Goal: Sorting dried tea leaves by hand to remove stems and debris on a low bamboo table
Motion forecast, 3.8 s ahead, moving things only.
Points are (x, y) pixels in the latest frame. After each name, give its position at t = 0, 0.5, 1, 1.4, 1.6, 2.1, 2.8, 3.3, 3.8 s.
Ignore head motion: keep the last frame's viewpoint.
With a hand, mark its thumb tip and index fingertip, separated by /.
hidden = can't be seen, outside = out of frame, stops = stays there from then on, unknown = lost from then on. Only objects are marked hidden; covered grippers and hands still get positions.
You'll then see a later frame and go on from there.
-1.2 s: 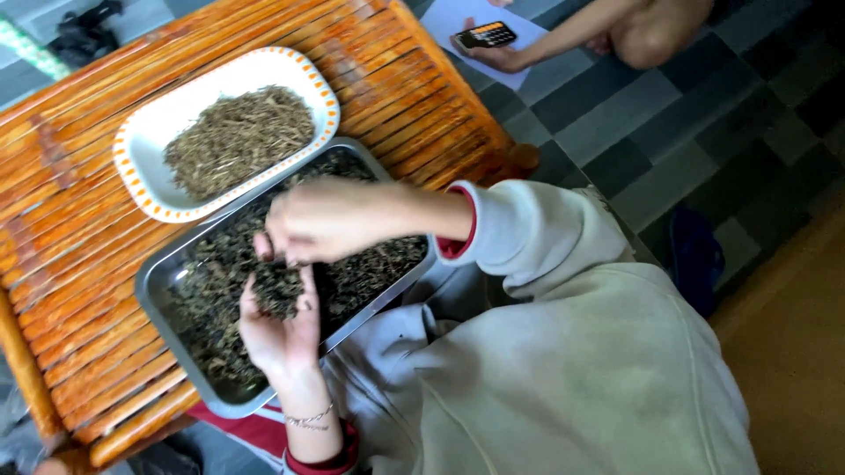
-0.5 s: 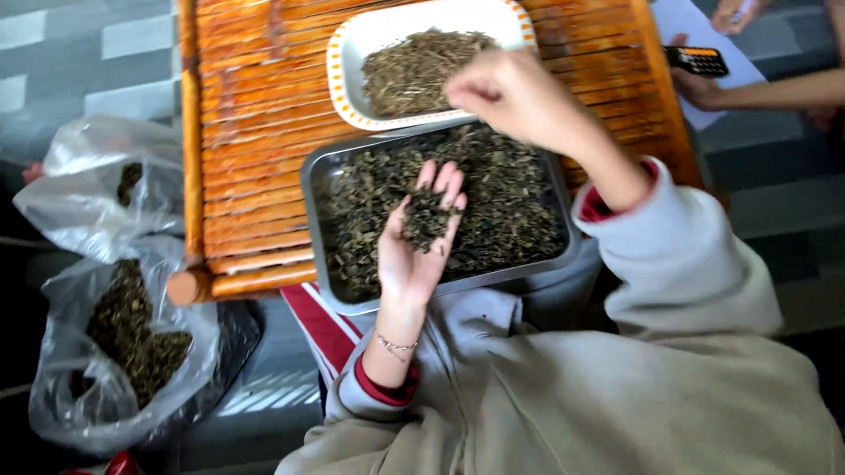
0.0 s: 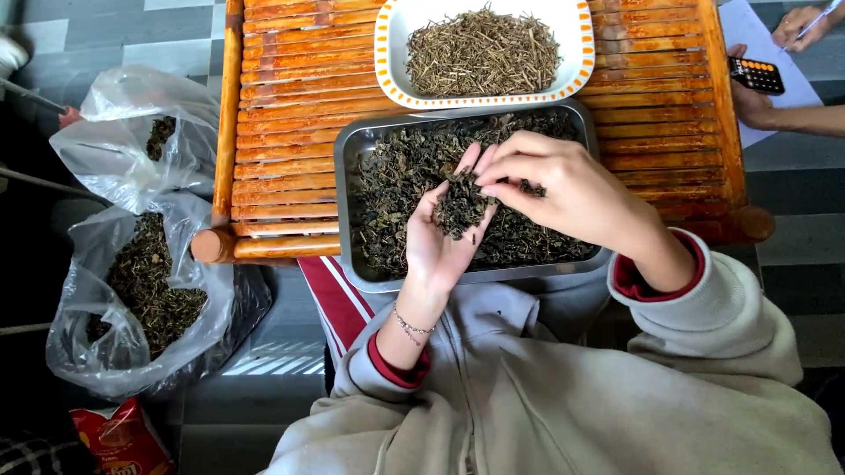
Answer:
handful of dark dried tea leaves: (461, 205) (461, 208) (458, 198) (452, 196) (451, 200) (450, 201) (442, 199) (433, 214) (433, 216)
left hand: (445, 183)/(473, 145) (448, 178)/(476, 151) (443, 180)/(472, 141) (439, 175)/(467, 138) (441, 172)/(470, 140) (441, 174)/(471, 139) (434, 163)/(460, 144) (433, 190)/(463, 149) (431, 188)/(449, 157)
right hand: (493, 190)/(481, 184) (481, 189)/(473, 187) (522, 58)/(519, 49) (476, 204)/(466, 195) (473, 216)/(467, 207) (465, 217)/(464, 209) (451, 215)/(462, 218) (462, 215)/(472, 217) (467, 200)/(468, 207)

